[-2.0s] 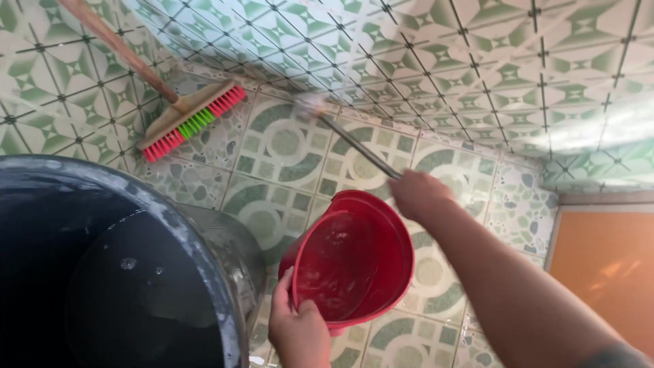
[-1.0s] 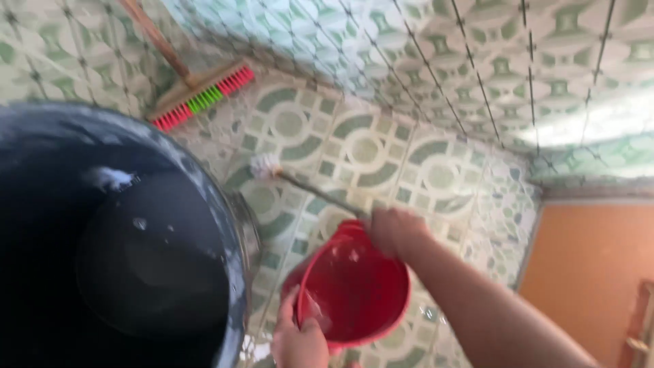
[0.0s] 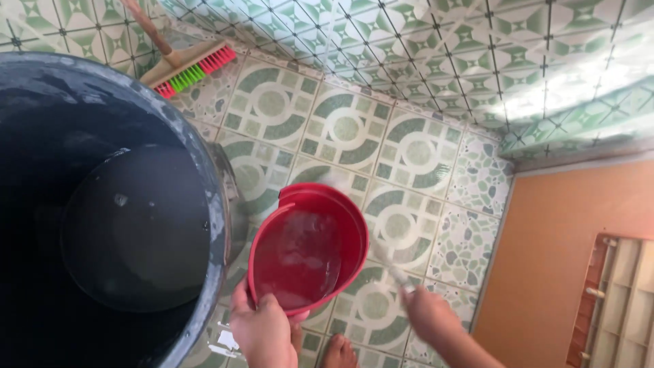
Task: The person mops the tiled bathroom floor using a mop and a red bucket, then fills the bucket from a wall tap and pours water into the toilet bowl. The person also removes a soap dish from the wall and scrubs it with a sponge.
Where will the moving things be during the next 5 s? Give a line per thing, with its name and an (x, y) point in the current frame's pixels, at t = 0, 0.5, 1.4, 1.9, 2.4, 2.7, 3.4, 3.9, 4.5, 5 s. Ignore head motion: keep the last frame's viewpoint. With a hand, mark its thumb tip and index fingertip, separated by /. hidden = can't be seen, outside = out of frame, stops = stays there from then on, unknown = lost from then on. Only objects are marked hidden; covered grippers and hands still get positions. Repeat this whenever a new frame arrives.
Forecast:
red plastic bucket: (307, 250) (325, 246) (356, 250) (386, 196) (89, 135) outside outside (567, 324) stops
toilet brush with metal handle: (380, 254) (423, 265) (460, 277) (428, 279) (345, 214) (290, 210) (245, 156) (266, 170) (303, 180) (497, 186)
large black plastic tub: (110, 210) (110, 210) (110, 210) (110, 210) (110, 210) (110, 210) (114, 240) (116, 245) (123, 256) (327, 232)
left hand: (279, 300)/(269, 257) (305, 276)/(320, 231) (300, 296)/(292, 255) (306, 294)/(310, 231) outside outside outside outside outside (177, 257)/(164, 235)
right hand: (417, 283)/(429, 303) (445, 312)/(449, 330) (456, 330)/(457, 341) (438, 319)/(436, 343) (353, 238)/(360, 248) (276, 200)/(287, 211) (236, 166)/(234, 169) (246, 201)/(236, 216) (285, 209)/(281, 210) (491, 208)/(486, 211)

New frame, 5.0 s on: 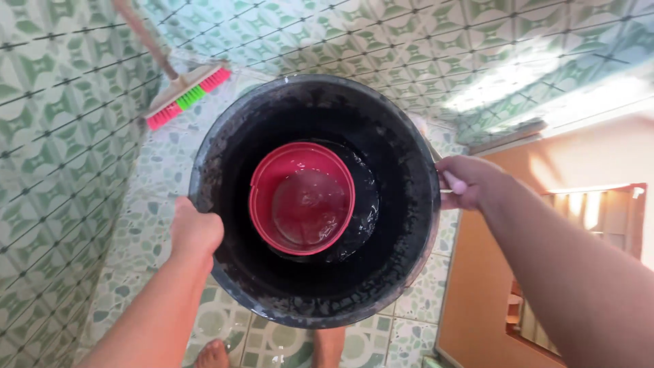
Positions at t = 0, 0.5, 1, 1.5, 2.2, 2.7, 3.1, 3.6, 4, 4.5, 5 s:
red plastic bucket: (302, 198) (302, 198) (302, 198) (302, 198) (404, 188) (376, 189) (365, 201) (383, 143) (222, 46) (61, 162) (96, 173)
toilet brush with metal handle: (434, 155) (411, 68) (287, 123) (311, 117) (305, 125) (289, 140) (278, 141) (266, 76) outside (240, 215) (268, 243)
large black plastic tub: (315, 201) (414, 198) (443, 199) (437, 197) stops
left hand: (212, 220)/(198, 209) (314, 208)/(296, 182) (350, 217)/(336, 205) (400, 216)/(371, 225) (412, 195)/(416, 166) (409, 206)/(416, 209) (390, 211)/(390, 183) (397, 166)/(390, 114) (206, 141)/(200, 51) (63, 170)/(70, 119) (19, 222)/(46, 164)
right hand: (432, 172)/(430, 175) (446, 76)/(456, 80) (315, 129)/(324, 139) (339, 125)/(346, 132) (327, 133)/(334, 137) (304, 145)/(308, 151) (297, 145)/(299, 151) (296, 80)/(294, 83) outside (259, 233)/(260, 244) (277, 273)/(281, 282)

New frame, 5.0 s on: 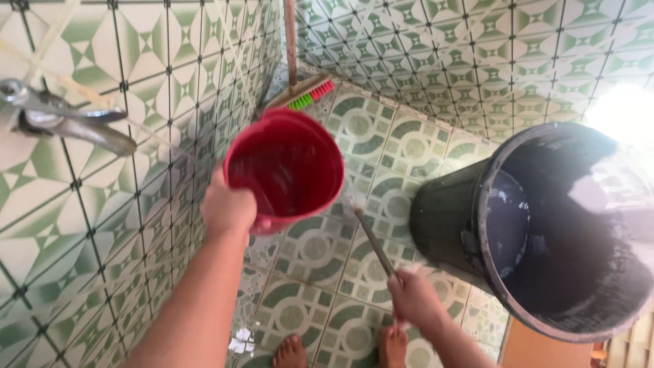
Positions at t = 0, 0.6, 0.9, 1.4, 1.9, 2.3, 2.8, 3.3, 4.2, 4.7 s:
red plastic bucket: (283, 171) (289, 164) (282, 153) (236, 212) (209, 289) (179, 347) outside outside outside outside
toilet brush with metal handle: (378, 250) (363, 141) (382, 154) (347, 170) (311, 164) (333, 171) (322, 225) (372, 238) (358, 331) (374, 260)
left hand: (228, 209)/(240, 157) (264, 224)/(253, 192) (253, 216)/(244, 187) (213, 267)/(196, 236) (200, 343)/(183, 309) outside/(165, 352) outside outside outside outside
right hand: (389, 281)/(389, 290) (390, 181)/(382, 163) (385, 191)/(383, 176) (366, 215)/(360, 193) (329, 197)/(323, 182) (352, 204)/(344, 186) (350, 253)/(342, 236) (401, 281)/(387, 258) (388, 360)/(378, 328) (401, 307)/(394, 283)

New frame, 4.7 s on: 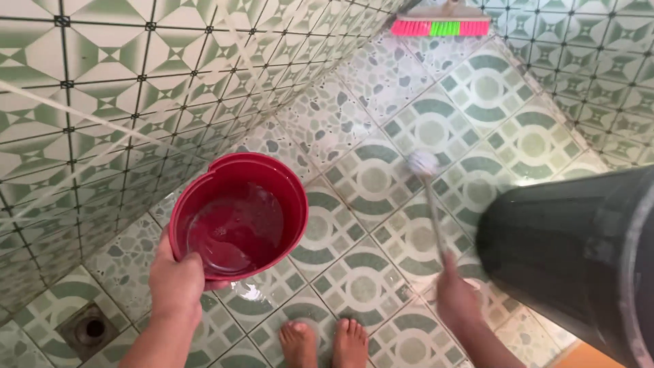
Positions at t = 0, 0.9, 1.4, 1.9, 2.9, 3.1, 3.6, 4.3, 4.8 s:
red plastic bucket: (238, 218) (182, 212) (199, 219) (218, 236) (342, 160) (360, 119) (392, 81) (397, 45) (414, 53)
toilet brush with metal handle: (436, 220) (303, 226) (313, 335) (339, 349) (386, 242) (457, 190) (435, 197) (451, 157) (527, 150)
left hand: (197, 266)/(188, 218) (129, 258)/(115, 211) (152, 272)/(139, 222) (171, 294)/(153, 243) (293, 185)/(269, 131) (317, 140)/(296, 92) (367, 60)/(362, 41) (418, 15)/outside (397, 5)/outside
right hand: (440, 280)/(443, 255) (341, 252)/(326, 228) (339, 325)/(344, 322) (341, 328)/(344, 327) (418, 267)/(418, 275) (466, 244)/(458, 245) (435, 227)/(442, 234) (430, 202)/(428, 195) (506, 178)/(492, 192)

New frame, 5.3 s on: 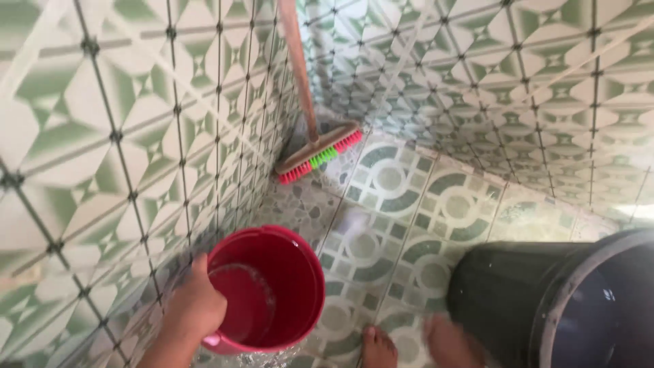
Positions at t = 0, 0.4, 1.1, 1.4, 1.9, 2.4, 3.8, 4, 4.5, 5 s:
red plastic bucket: (261, 289) (261, 310) (282, 305) (296, 324) outside outside outside outside outside outside
toilet brush with metal handle: (393, 274) (339, 331) (437, 296) outside outside outside outside outside outside outside
left hand: (202, 301)/(211, 265) (213, 327)/(213, 272) (241, 324)/(235, 274) (249, 349)/(244, 293) outside outside outside outside outside outside
right hand: (365, 337)/(371, 329) (361, 351)/(373, 351) (453, 352)/(449, 364) outside outside outside outside outside outside outside

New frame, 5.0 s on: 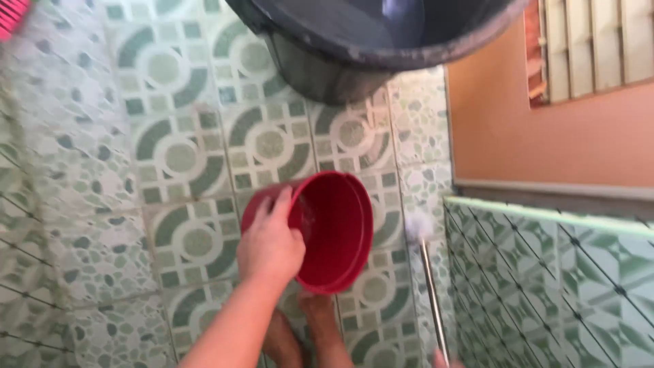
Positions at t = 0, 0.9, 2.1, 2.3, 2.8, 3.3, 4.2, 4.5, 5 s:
red plastic bucket: (313, 231) (126, 181) (87, 195) (134, 206) (261, 203) (295, 217) (312, 205) stops
toilet brush with metal handle: (433, 296) (267, 201) (255, 118) (245, 109) (186, 75) (181, 127) (166, 72) (224, 48) outside
large black plastic tub: (368, 36) (368, 36) (368, 36) (368, 36) (368, 36) (368, 36) outside outside outside
left hand: (287, 234)/(283, 191) (75, 213)/(48, 182) (77, 271)/(57, 235) (106, 274)/(81, 242) (218, 258)/(198, 221) (262, 256)/(263, 238) (225, 99)/(239, 98) (282, 40)/(288, 62) outside
right hand: (427, 333)/(429, 348) (290, 220)/(315, 230) (298, 159)/(317, 183) (285, 156)/(314, 174) (237, 130)/(240, 135) (224, 161)/(241, 166) outside (408, 17)/(423, 0) (487, 7)/outside

